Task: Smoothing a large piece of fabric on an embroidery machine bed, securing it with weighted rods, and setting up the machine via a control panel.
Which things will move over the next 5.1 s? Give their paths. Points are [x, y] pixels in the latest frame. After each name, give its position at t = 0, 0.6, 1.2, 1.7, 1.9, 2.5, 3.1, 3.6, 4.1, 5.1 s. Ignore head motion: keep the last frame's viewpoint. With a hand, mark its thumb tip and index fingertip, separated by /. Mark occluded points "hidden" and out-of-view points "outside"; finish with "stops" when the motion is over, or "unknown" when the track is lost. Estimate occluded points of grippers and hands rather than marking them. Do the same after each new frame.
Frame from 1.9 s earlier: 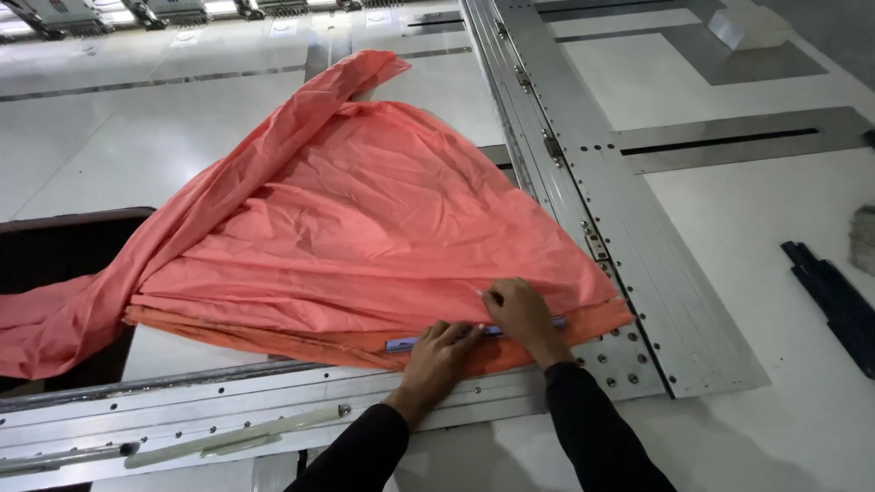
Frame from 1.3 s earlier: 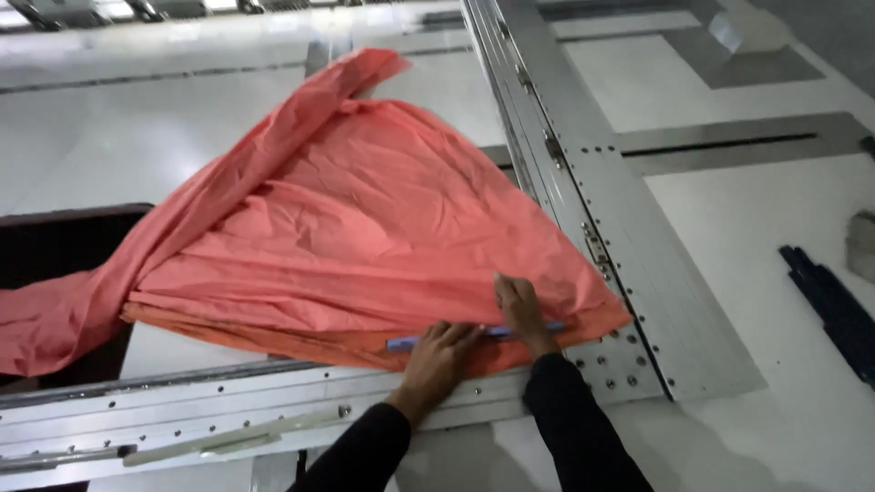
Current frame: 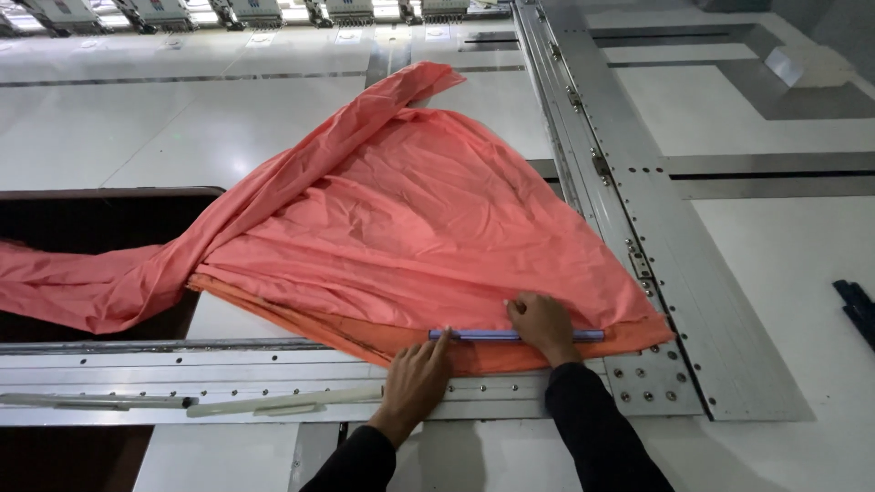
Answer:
bunch of black rods: [859, 312] [859, 312] [859, 312] [859, 312] [859, 312] [859, 312] [859, 312] [859, 312] outside outside
left hand: [445, 360]/[448, 327] [447, 361]/[447, 329] [446, 360]/[448, 332] [445, 364]/[445, 332] [444, 363]/[445, 331] [446, 362]/[449, 333] [577, 358]/[599, 333] [785, 376]/[820, 343] [789, 388]/[825, 347] [755, 372]/[787, 329]
right hand: [509, 304]/[525, 318] [472, 253]/[476, 296] [508, 235]/[525, 273] [488, 290]/[496, 306] [481, 298]/[492, 310] [486, 303]/[494, 310] [713, 329]/[705, 320] [843, 356]/[850, 343] [861, 361]/outside [819, 353]/[863, 345]

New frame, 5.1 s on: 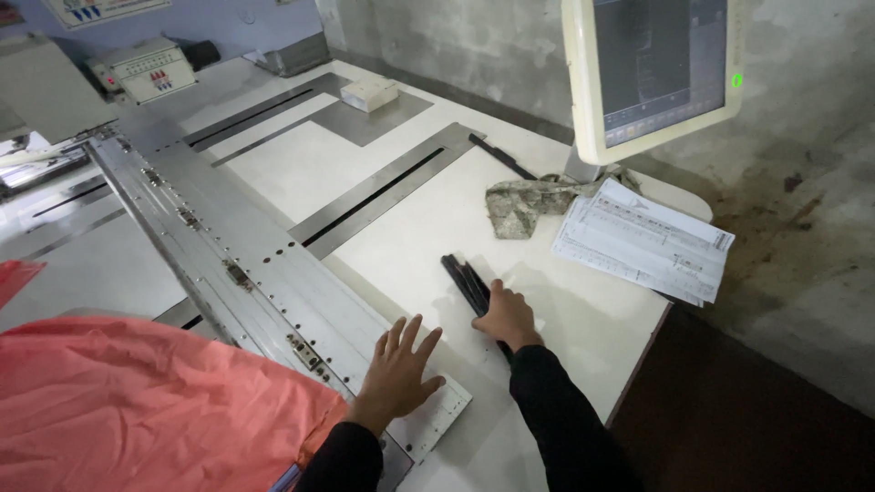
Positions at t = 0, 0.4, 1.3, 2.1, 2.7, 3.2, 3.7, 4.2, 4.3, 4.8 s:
coral pink fabric: [137, 407] [137, 407] [137, 407] outside outside [53, 491] [89, 463] [82, 463] [80, 464] [74, 467]
bunch of black rods: [481, 301] [465, 309] outside outside [70, 382] stops
left hand: [443, 382]/[438, 330] [397, 394]/[389, 343] [166, 453]/[215, 440] [108, 485]/outside [170, 336]/[181, 329] [177, 299]/[182, 304] [221, 285]/[217, 283] [224, 297]/[212, 282] stops
right hand: [475, 322]/[494, 292] [456, 320]/[474, 300] [178, 489]/[199, 474] [249, 364]/[264, 347] [242, 364]/[257, 359] [257, 351]/[260, 352] [270, 353]/[279, 343] [292, 343]/[288, 338] [291, 368]/[288, 354] [251, 379]/[262, 355]

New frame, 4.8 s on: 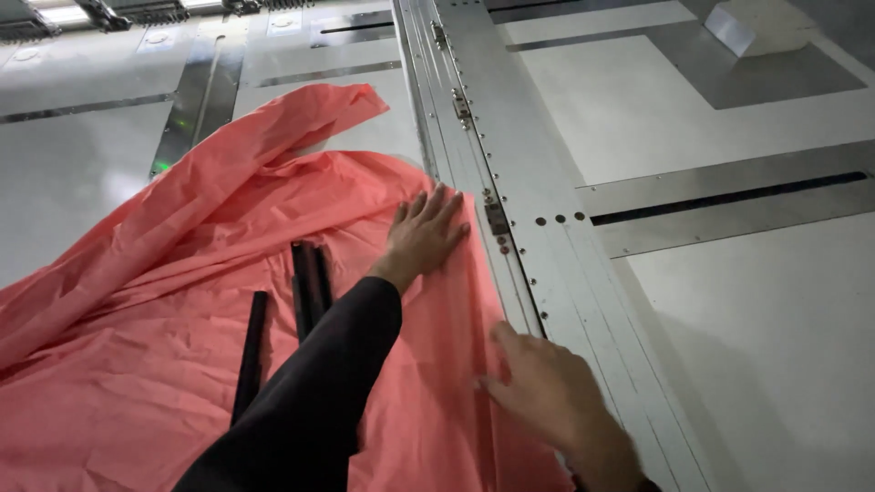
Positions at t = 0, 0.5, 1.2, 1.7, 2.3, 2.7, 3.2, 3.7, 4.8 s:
coral pink fabric: [267, 294] [273, 288] [292, 245] [293, 250] [282, 269] [272, 282] [231, 342] [211, 404] [211, 404]
single black rod: hidden hidden hidden hidden hidden hidden hidden [320, 382] [403, 413]
left hand: [467, 224]/[458, 193] [447, 226]/[454, 196] [426, 120]/[417, 124] [444, 172]/[437, 135] [452, 208]/[453, 176] [470, 219]/[459, 185] [386, 304]/[387, 291] [338, 401]/[330, 393] [401, 437]/[419, 438]
right hand: [476, 380]/[497, 351] [529, 371]/[525, 351] [453, 334]/[468, 287] [462, 332]/[469, 289] [474, 323]/[469, 314] [424, 420]/[387, 412] [465, 346]/[455, 328] [463, 351]/[453, 334] [482, 336]/[465, 304]

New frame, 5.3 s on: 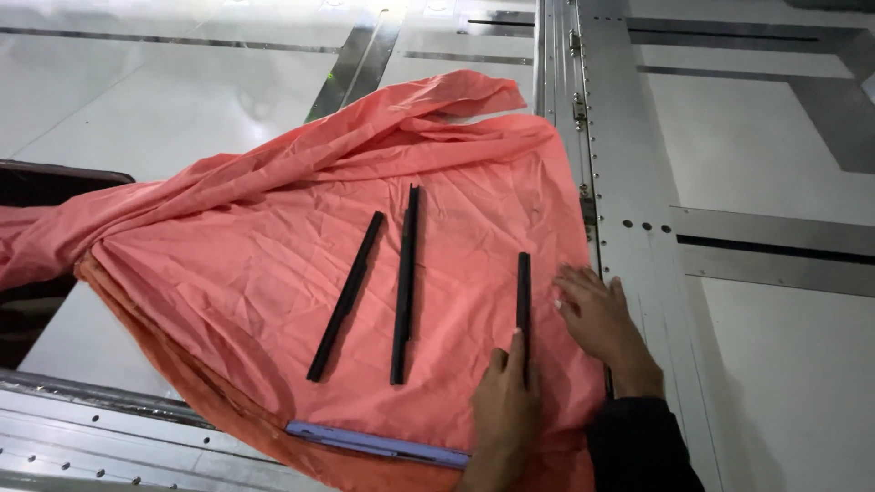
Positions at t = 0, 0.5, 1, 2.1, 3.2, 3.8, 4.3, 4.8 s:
single black rod: [524, 342] [519, 328] [534, 326] [529, 344] [530, 332] [540, 335] stops
left hand: [531, 366]/[516, 330] [529, 363]/[514, 328] [540, 369]/[532, 328] [531, 360]/[527, 328] [533, 374]/[525, 337] [474, 368]/[480, 342] [480, 359]/[480, 337] [409, 390]/[394, 333]
right hand: [557, 301]/[552, 280] [534, 263]/[546, 232] [551, 267]/[559, 231] [532, 232]/[537, 206] [494, 271]/[485, 252] [466, 267]/[498, 307] [465, 338]/[473, 340] [466, 398]/[495, 343]

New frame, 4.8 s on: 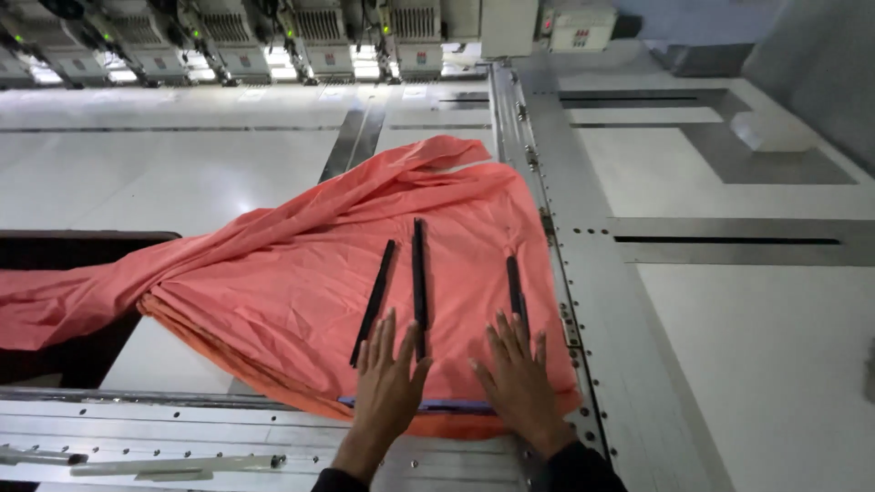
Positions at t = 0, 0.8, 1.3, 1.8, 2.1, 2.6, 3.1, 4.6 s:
bunch of black rods: [420, 287] [420, 287] [420, 287] [420, 287] [427, 287] [508, 311] [494, 279] [494, 279]
single black rod: [520, 312] [520, 312] [520, 312] [520, 312] [520, 312] [523, 324] [508, 295] [508, 295]
left hand: [429, 359]/[414, 321] [483, 486]/[484, 427] [486, 466]/[481, 412] [417, 323]/[369, 300] [441, 305]/[431, 286] [539, 337]/[520, 311] outside/[734, 473] outside
right hand: [471, 363]/[486, 325] outside outside/[595, 488] [469, 428]/[496, 390] [467, 396]/[493, 364] [565, 443]/[598, 414] outside outside

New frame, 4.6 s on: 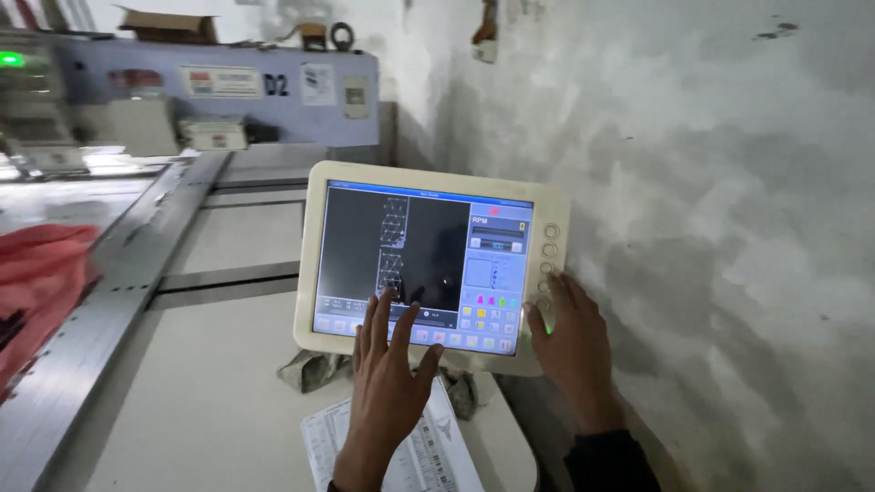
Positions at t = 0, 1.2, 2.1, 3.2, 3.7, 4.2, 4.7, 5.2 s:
left hand: [438, 349]/[418, 306] [459, 386]/[439, 346] [466, 384]/[446, 340] [538, 393]/[508, 338] [646, 372]/[620, 320] [550, 260]/[523, 233] [441, 239]/[416, 223] [388, 204]/[365, 192]
right hand: [530, 306]/[547, 276] [532, 323]/[548, 285] [536, 322]/[549, 287] [607, 354]/[621, 316] [672, 350]/[683, 324] [569, 255]/[566, 235] [445, 222]/[434, 203] [390, 186]/[375, 172]

